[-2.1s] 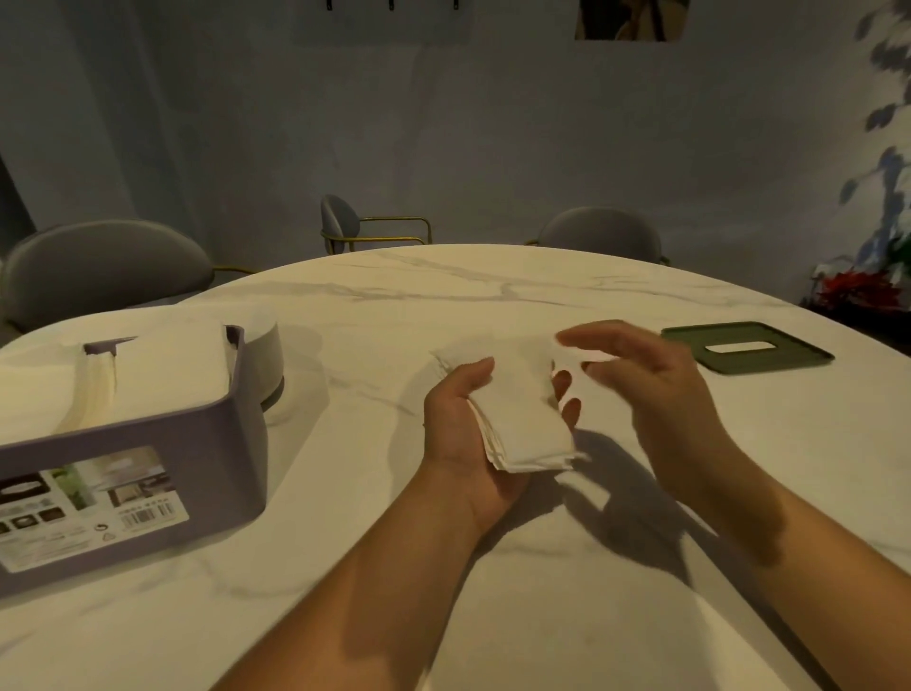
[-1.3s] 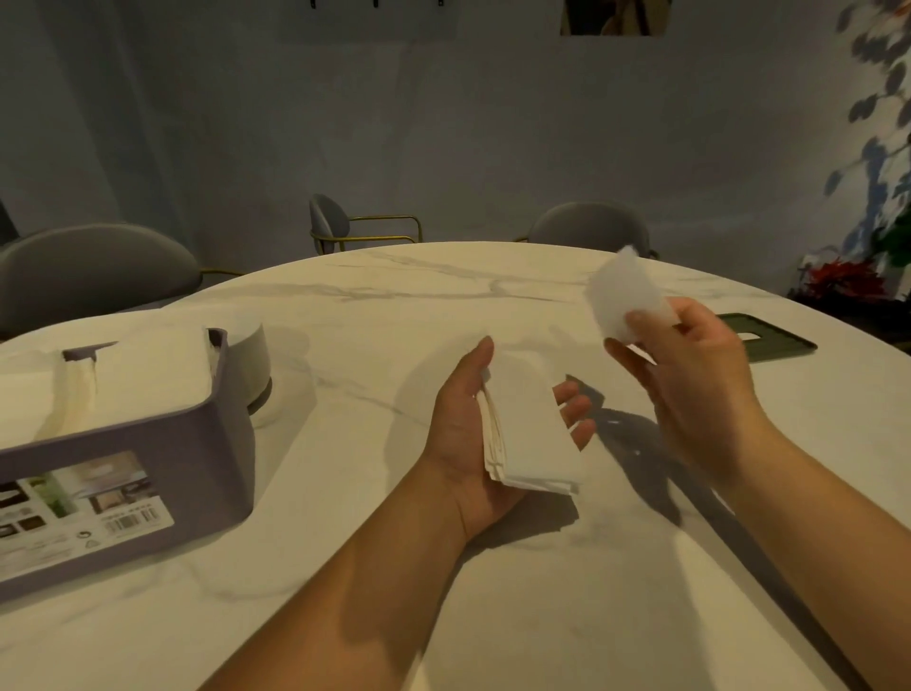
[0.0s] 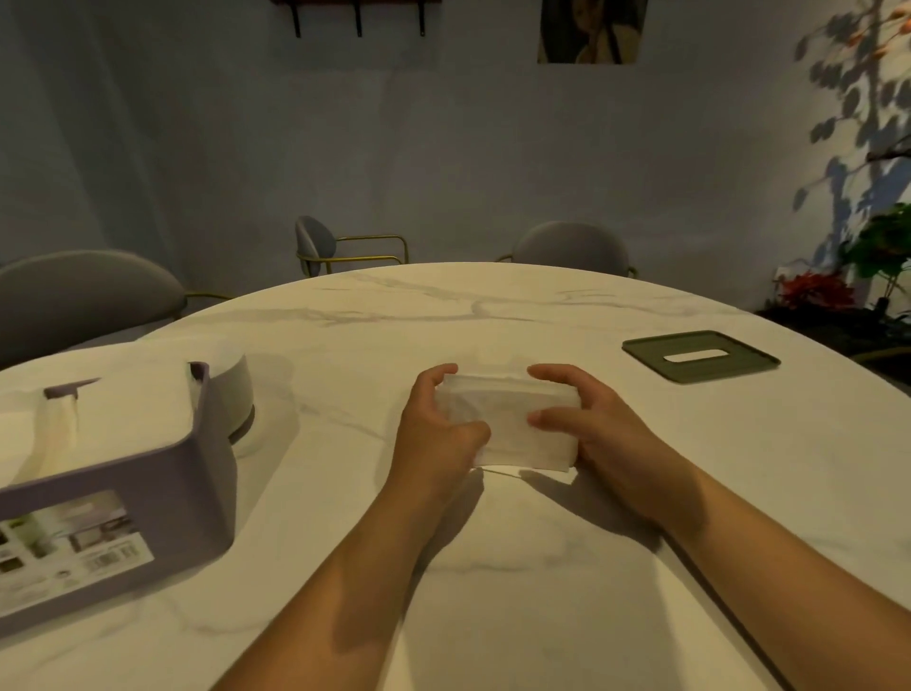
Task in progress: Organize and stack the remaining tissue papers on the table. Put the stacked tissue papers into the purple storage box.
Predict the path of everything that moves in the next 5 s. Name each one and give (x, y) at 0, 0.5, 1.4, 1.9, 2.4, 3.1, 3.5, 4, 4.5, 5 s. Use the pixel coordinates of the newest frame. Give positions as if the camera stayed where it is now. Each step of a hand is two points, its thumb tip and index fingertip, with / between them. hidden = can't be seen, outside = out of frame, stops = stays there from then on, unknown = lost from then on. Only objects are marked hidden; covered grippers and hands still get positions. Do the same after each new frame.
stack of white tissues: (508, 420) (508, 421) (518, 424) (522, 422) (538, 430) (317, 324) (104, 319) (151, 389) (143, 401) (153, 402)
left hand: (484, 427)/(464, 359) (480, 423)/(451, 351) (486, 421)/(467, 355) (488, 425)/(474, 356) (526, 445)/(506, 395) (262, 287)/(235, 251) (11, 299)/(31, 275) (81, 386)/(80, 340) (113, 411)/(99, 374) (128, 426)/(140, 349)
right hand: (521, 413)/(518, 368) (527, 430)/(533, 357) (549, 430)/(548, 358) (545, 436)/(540, 373) (547, 382)/(559, 351) (295, 318)/(329, 310) (87, 309)/(110, 313) (148, 374)/(174, 364) (140, 405)/(181, 393) (130, 409)/(133, 369)

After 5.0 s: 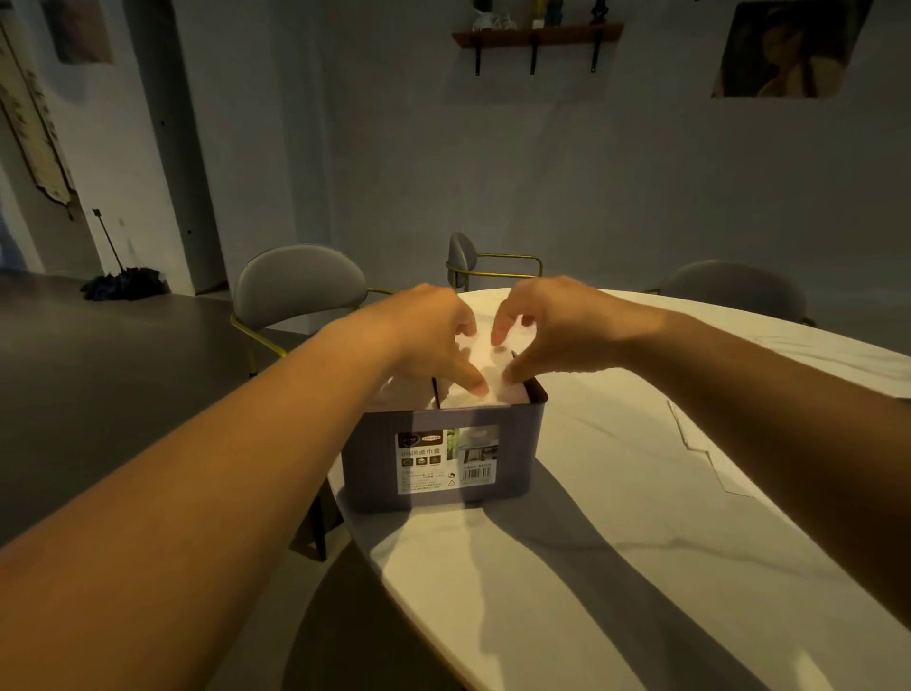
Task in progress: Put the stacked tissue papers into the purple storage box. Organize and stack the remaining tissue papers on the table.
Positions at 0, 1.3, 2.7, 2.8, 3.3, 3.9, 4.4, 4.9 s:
stack of white tissues: (490, 370) hidden (463, 367) stops
stack of white tissues: (715, 442) (715, 442) (715, 442) (715, 442) (715, 442) (654, 424) (643, 431) (644, 435)
left hand: (493, 384)/(478, 331) (655, 331)/(648, 325) (681, 431)/(685, 406) (679, 428)/(685, 400) (695, 415)/(711, 397) (640, 391)/(696, 385) (652, 379)/(689, 401) (655, 381)/(668, 394)
right hand: (492, 372)/(486, 344) (693, 408)/(672, 404) (795, 428)/(770, 416) (810, 430)/(779, 413) (803, 419)/(797, 429) (740, 439)/(747, 413) (738, 443)/(729, 448) (807, 412)/(800, 427)

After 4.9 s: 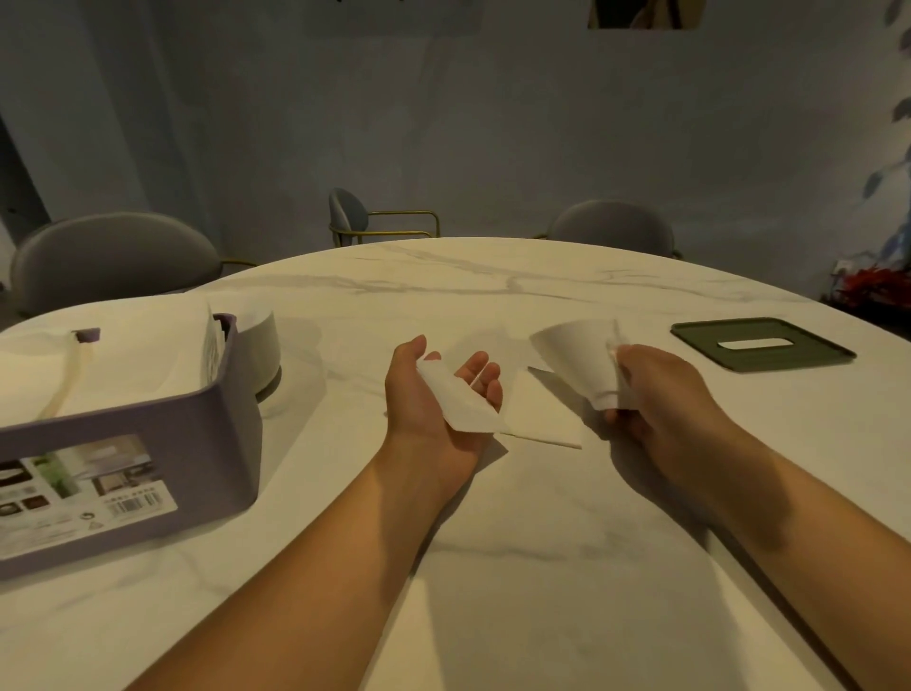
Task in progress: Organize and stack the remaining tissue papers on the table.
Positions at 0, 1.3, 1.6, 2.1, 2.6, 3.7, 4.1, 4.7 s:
stack of white tissues: (458, 398) (467, 397) (501, 407) (437, 399) (446, 401) (490, 380) (500, 370) (536, 370)
left hand: (437, 334)/(461, 348) (420, 335)/(485, 349) (466, 309)/(523, 334) (393, 329)/(443, 350) (408, 328)/(453, 353) (458, 333)/(510, 334) (476, 326)/(505, 331) (500, 375)/(501, 340)
right hand: (611, 349)/(602, 368) (598, 314)/(594, 310) (519, 381)/(490, 378) (533, 444)/(520, 436) (569, 385)/(567, 371) (504, 390)/(495, 396) (499, 397)/(496, 400) (565, 349)/(562, 337)

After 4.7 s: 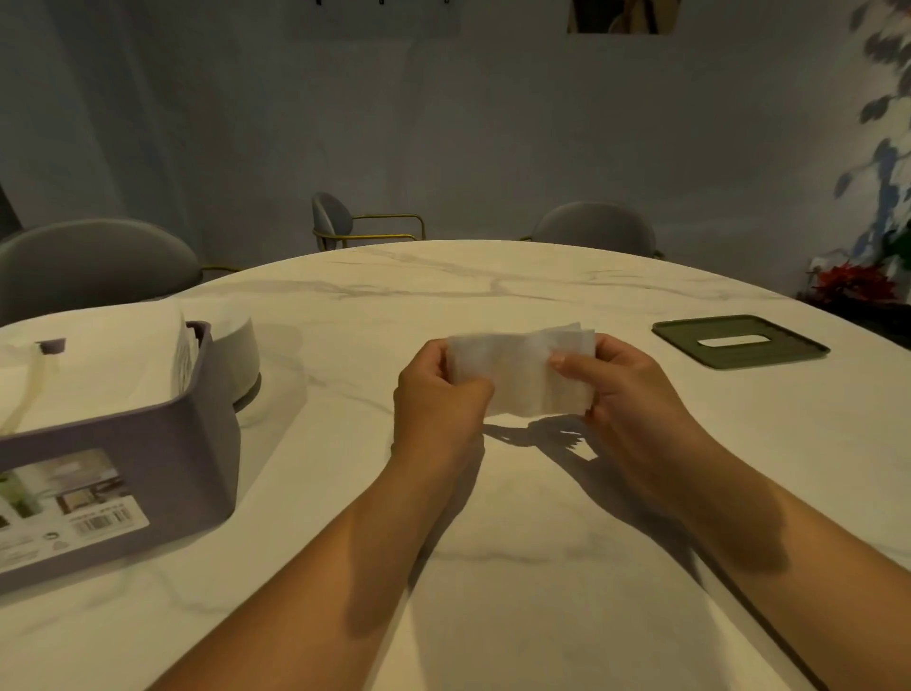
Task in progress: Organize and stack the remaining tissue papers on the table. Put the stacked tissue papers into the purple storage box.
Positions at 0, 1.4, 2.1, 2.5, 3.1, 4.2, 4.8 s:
stack of white tissues: (520, 372) (523, 392) (440, 349) (176, 281) (146, 364) (137, 413) (134, 416)
left hand: (483, 378)/(483, 343) (501, 391)/(483, 328) (375, 291)/(378, 288) outside outside (80, 417)/(115, 369) (86, 385)/(152, 346)
right hand: (546, 350)/(544, 339) (546, 380)/(568, 321) (409, 268)/(443, 222) outside/(10, 305) outside/(65, 363) (98, 400)/(116, 348) (103, 395)/(128, 359)

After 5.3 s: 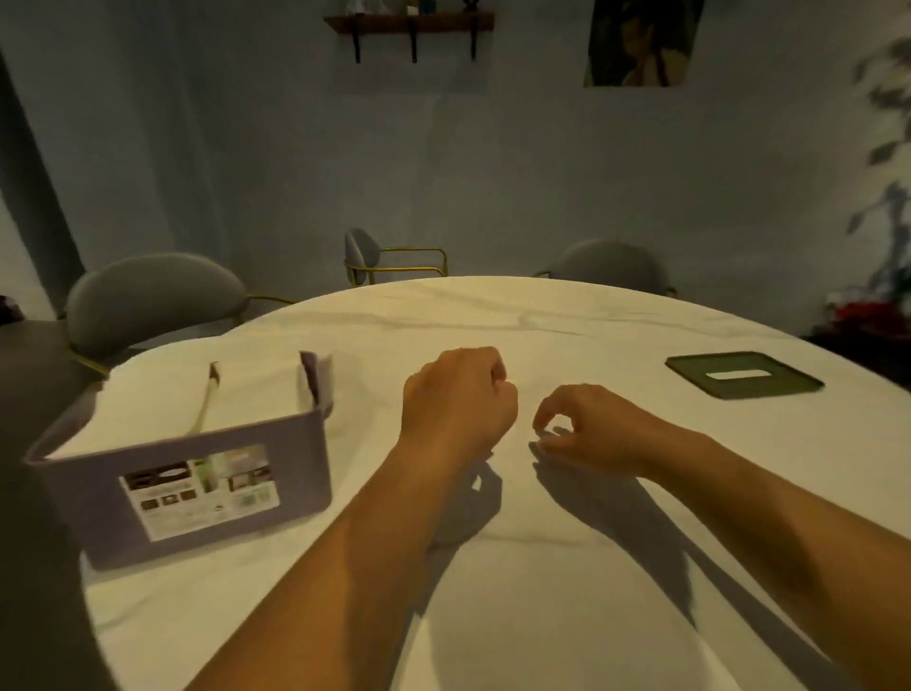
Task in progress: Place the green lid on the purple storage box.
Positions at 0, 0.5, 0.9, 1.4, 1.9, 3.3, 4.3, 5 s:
green slotted lid: (742, 375) (752, 373) (696, 393) (627, 416) (595, 393) (142, 405) (205, 401) (204, 405)
left hand: (503, 367)/(503, 367) (546, 404)/(545, 394) (538, 404)/(542, 400) (555, 405)/(535, 388) (514, 395)/(519, 368) (39, 394)/(78, 371) (175, 354)/(188, 347) (188, 350)/(182, 352)
right hand: (528, 439)/(526, 425) (684, 411)/(702, 404) (627, 426)/(624, 421) (676, 411)/(688, 403) (660, 395)/(665, 366) (267, 382)/(278, 357) (251, 356)/(268, 356) (244, 354)/(261, 366)

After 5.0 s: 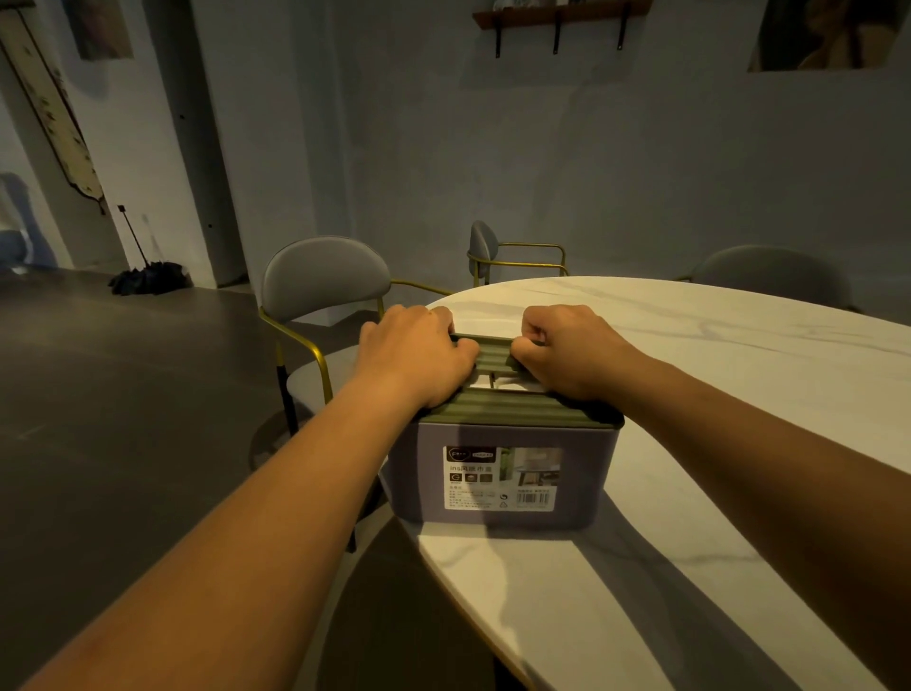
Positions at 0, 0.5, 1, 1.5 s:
green slotted lid: (497, 382) (494, 387) (493, 391) (475, 381)
purple storage box: (500, 462) (500, 462) (500, 462) (473, 453)
left hand: (469, 330)/(449, 330) (448, 336)/(442, 334) (475, 352)/(461, 337) (413, 344)/(385, 325)
right hand: (507, 338)/(523, 351) (505, 344)/(520, 351) (486, 360)/(482, 342) (513, 350)/(516, 332)

